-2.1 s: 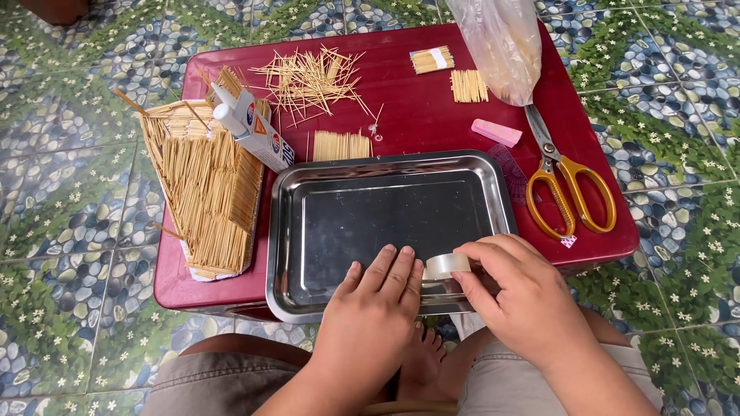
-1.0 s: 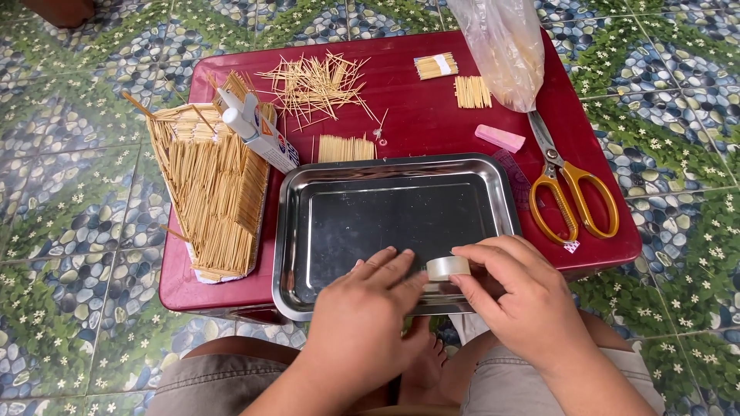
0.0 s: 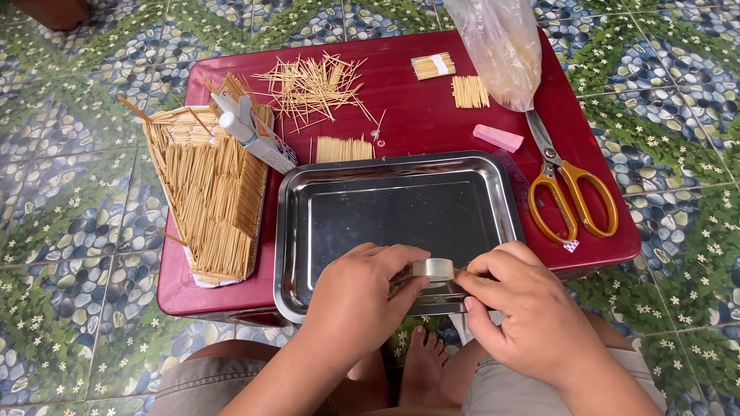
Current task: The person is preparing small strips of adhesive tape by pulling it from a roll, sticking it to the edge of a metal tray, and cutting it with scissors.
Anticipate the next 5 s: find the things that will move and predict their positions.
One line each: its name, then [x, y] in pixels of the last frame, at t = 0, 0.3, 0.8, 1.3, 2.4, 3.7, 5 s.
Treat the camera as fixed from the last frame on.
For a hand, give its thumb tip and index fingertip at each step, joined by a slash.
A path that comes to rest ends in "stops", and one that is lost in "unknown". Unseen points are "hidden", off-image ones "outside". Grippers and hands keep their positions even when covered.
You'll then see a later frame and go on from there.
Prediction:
roll of clear adhesive tape: [434, 269] [431, 269] [429, 272] [425, 275] [327, 271] [301, 283] [303, 284]
strip of clear tape: hidden hidden hidden hidden [397, 276] [382, 281] [366, 286]
left hand: [415, 285]/[422, 260] [414, 285]/[422, 262] [409, 291]/[413, 273] [422, 293]/[419, 267] [314, 287]/[325, 269] [291, 296]/[291, 285] [293, 301]/[292, 284]
right hand: [468, 301]/[453, 283] [463, 305]/[450, 289] [466, 304]/[450, 285] [462, 306]/[454, 291] [456, 302]/[448, 286] [463, 301]/[444, 286] [410, 294]/[400, 277]

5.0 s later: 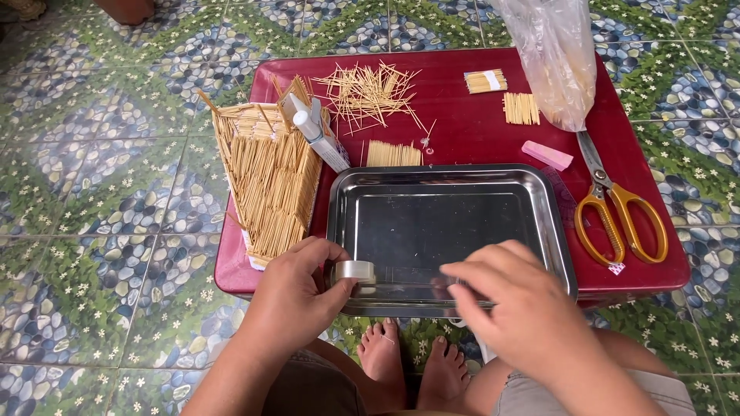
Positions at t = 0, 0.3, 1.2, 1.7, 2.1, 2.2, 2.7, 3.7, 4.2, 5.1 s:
roll of clear adhesive tape: [355, 273] [354, 273] [352, 270] [342, 264] [330, 259] [332, 259] [331, 258] [322, 259] stops
scissors with golden handles: [607, 195] [607, 195] [607, 195] [607, 195] [607, 195] [607, 195] [607, 195] [620, 209] [472, 362] [354, 360]
strip of clear tape: [416, 281] hidden hidden hidden hidden hidden [383, 268] [412, 282] stops
left hand: [346, 287]/[344, 272] [341, 289]/[345, 270] [341, 286]/[343, 269] [338, 276]/[336, 265] [326, 270]/[325, 258] [328, 269]/[325, 259] [329, 268]/[324, 255] [320, 268]/[314, 254] [326, 267]/[319, 254] [326, 273]/[319, 259]
right hand: [459, 292]/[449, 276] [394, 282]/[387, 265] [381, 265]/[383, 273] [376, 264]/[380, 276] [380, 265]/[378, 267] [382, 260]/[377, 264] [389, 251]/[371, 245] [629, 259]/[658, 250] [435, 351]/[447, 345] [350, 368]/[339, 396]

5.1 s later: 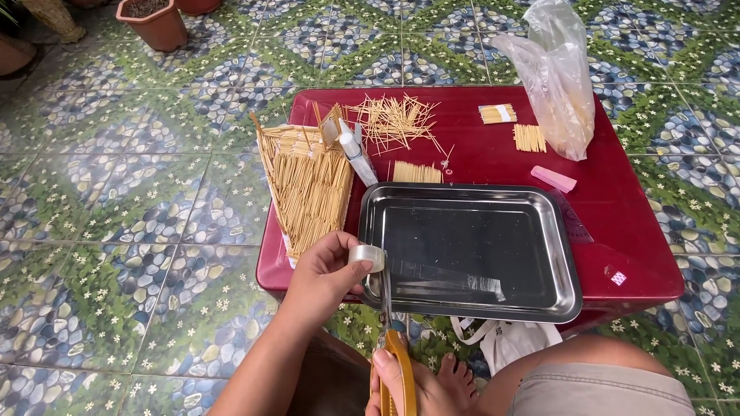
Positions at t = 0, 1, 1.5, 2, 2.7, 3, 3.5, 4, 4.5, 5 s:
roll of clear adhesive tape: [367, 258] [364, 256] [362, 255] [364, 256] [362, 252] [361, 251] [351, 248] [403, 233] [536, 171] [530, 164]
scissors with golden handles: [390, 344] [382, 351] [386, 325] [386, 321] [382, 338] [378, 338] [386, 357] [663, 251] [630, 239] [611, 206]
left hand: [367, 267]/[361, 255] [362, 261]/[358, 252] [361, 263]/[356, 252] [361, 263]/[357, 253] [359, 259]/[353, 248] [358, 258]/[353, 248] [352, 253]/[347, 246] [404, 243]/[406, 230] [537, 176]/[525, 171] [417, 222]/[418, 214]
right hand: [384, 353]/[374, 378] [381, 356]/[394, 332] [375, 323]/[363, 364] [377, 320]/[366, 358] [367, 343]/[355, 373] [367, 343]/[358, 377] [383, 368]/[372, 400] [653, 284]/[674, 301] [629, 256]/[647, 278] [610, 211]/[611, 203]

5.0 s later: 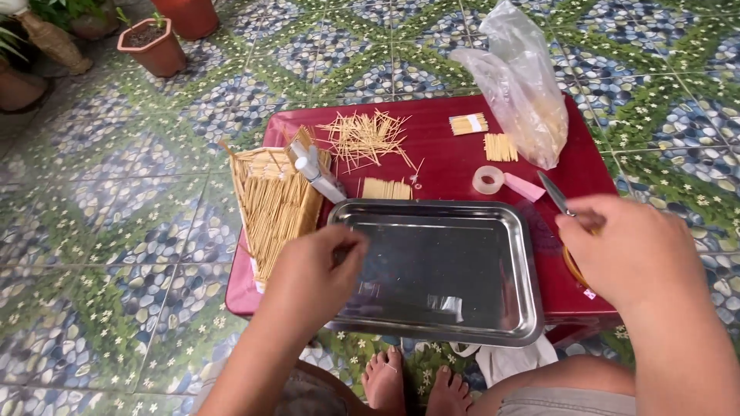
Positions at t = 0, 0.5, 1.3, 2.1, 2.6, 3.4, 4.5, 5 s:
scissors with golden handles: [573, 223] [589, 233] stops
strip of clear tape: [408, 298] [413, 301] [408, 298] [410, 297] [412, 297] [361, 292] [397, 300] [405, 303]
left hand: [364, 252]/[369, 242] [349, 288]/[335, 296] [344, 291]/[343, 297] [348, 289]/[348, 286] [353, 295]/[352, 289] [344, 295]/[346, 278] [342, 287]/[339, 294] [344, 287]/[341, 294]
right hand: [574, 228]/[579, 218] [487, 230]/[479, 226] [473, 235]/[462, 231] [462, 244]/[452, 243] [461, 246]/[450, 244] [375, 281]/[368, 280] [389, 265]/[380, 275] [402, 262]/[393, 283]

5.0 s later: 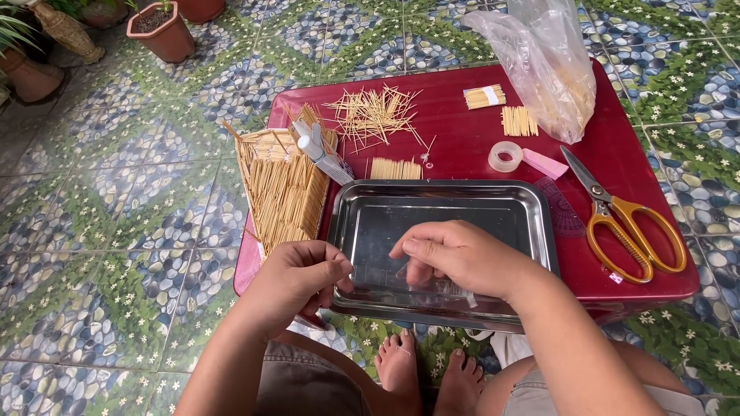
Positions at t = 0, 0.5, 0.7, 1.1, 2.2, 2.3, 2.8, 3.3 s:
left hand: [346, 271]/[343, 278] [350, 269]/[351, 279] [352, 266]/[352, 277] [347, 271]/[350, 278] [351, 273]/[354, 281] stops
right hand: [407, 244]/[398, 266] [474, 306]/[496, 310] [470, 311]/[493, 309] [488, 310]/[498, 324] [612, 292]/[608, 283] [609, 302]/[606, 294] [629, 281]/[653, 316] [657, 293]/[677, 316]

